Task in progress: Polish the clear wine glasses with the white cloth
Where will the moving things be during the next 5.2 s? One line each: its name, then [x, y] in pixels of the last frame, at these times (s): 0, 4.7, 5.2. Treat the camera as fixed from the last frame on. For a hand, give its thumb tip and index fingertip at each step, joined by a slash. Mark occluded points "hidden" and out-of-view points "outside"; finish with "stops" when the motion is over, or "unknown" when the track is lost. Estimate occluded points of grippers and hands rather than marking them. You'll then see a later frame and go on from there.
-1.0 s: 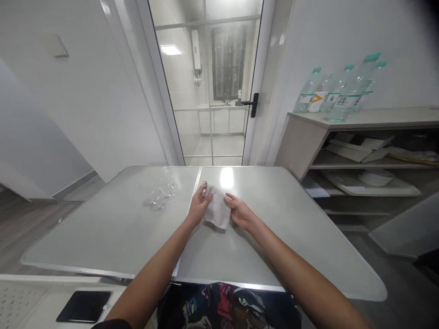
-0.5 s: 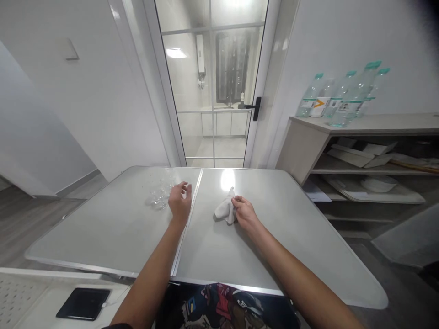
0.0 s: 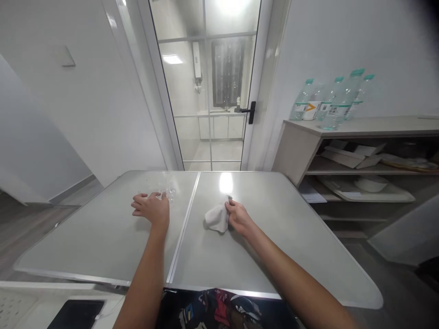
white cloth: [217, 218] [223, 206] [223, 207]
left hand: [163, 194]/[159, 195] [202, 197]/[200, 203] [202, 197]/[199, 203]
right hand: [224, 202]/[225, 202] [220, 211]/[218, 196] [219, 214]/[215, 200]

